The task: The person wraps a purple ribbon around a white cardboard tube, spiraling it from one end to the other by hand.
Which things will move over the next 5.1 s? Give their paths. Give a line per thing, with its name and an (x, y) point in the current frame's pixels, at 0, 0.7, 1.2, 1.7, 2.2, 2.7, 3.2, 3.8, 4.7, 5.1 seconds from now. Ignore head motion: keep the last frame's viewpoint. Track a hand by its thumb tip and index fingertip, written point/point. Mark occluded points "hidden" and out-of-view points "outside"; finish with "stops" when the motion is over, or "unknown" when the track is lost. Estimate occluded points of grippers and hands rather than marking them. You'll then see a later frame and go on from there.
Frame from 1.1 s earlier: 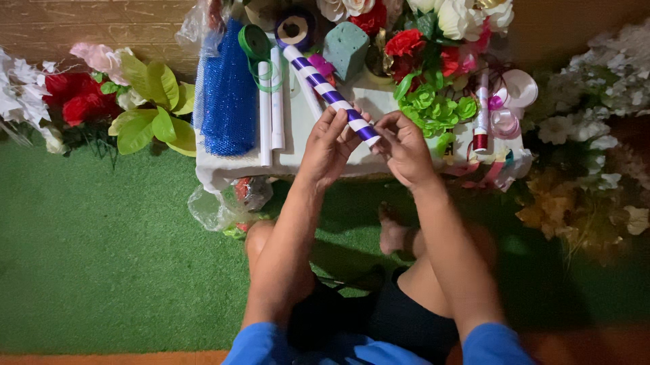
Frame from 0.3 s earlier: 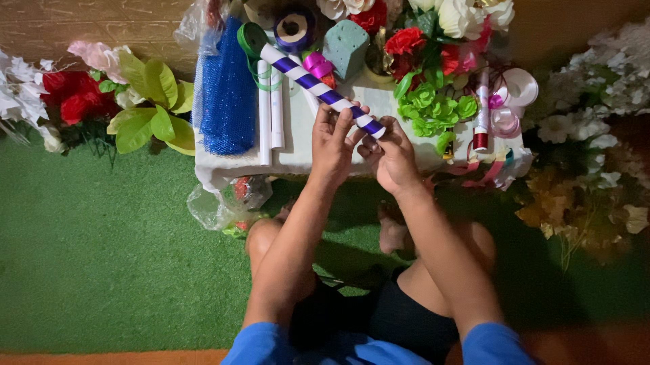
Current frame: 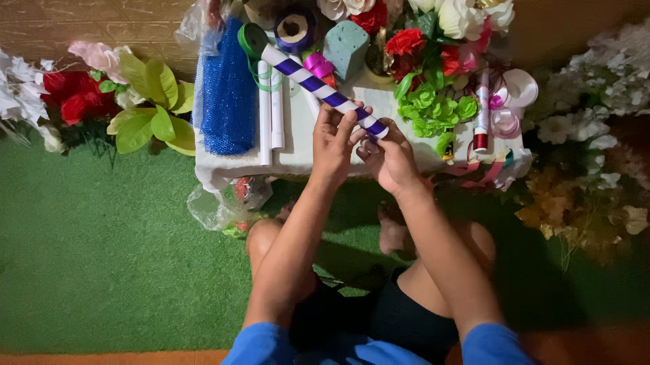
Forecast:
white tube wrapped in purple ribbon: (325, 91) (314, 90) (313, 94) (311, 94) (312, 95) (312, 93) (316, 90) stops
left hand: (353, 112)/(350, 102) (341, 106)/(338, 98) (337, 105)/(334, 100) (336, 105)/(334, 99) (341, 106)/(335, 100) (343, 108)/(336, 105) (348, 109)/(342, 103) (352, 110)/(346, 104) (347, 106)/(341, 103) (352, 110)/(345, 106)
right hand: (369, 136)/(379, 125) (387, 129)/(388, 117) (375, 133)/(372, 134) (377, 133)/(369, 134) (376, 132)/(368, 132) (373, 130)/(372, 131) (378, 122)/(382, 121) (384, 120)/(384, 123) (377, 129)/(387, 115) (367, 134)/(372, 116)

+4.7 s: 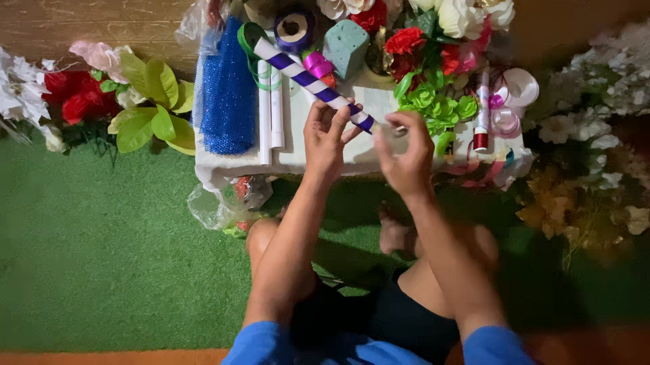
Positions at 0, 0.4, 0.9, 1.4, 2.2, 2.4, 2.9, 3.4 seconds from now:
white tube wrapped in purple ribbon: (316, 86) (319, 86) (323, 86) (327, 87) (397, 123) (397, 124) (383, 120) (376, 119)
left hand: (347, 106)/(341, 102) (351, 110)/(344, 106) (355, 109)/(349, 104) (354, 112)/(349, 108) (371, 134)/(370, 118) (370, 131)/(370, 115) (354, 121)/(352, 112) (346, 120)/(345, 112)
right hand: (377, 129)/(386, 115) (367, 134)/(372, 116) (370, 133)/(374, 117) (369, 140)/(375, 125) (402, 130)/(419, 95) (411, 129)/(428, 97) (419, 125)/(437, 100) (414, 125)/(428, 109)

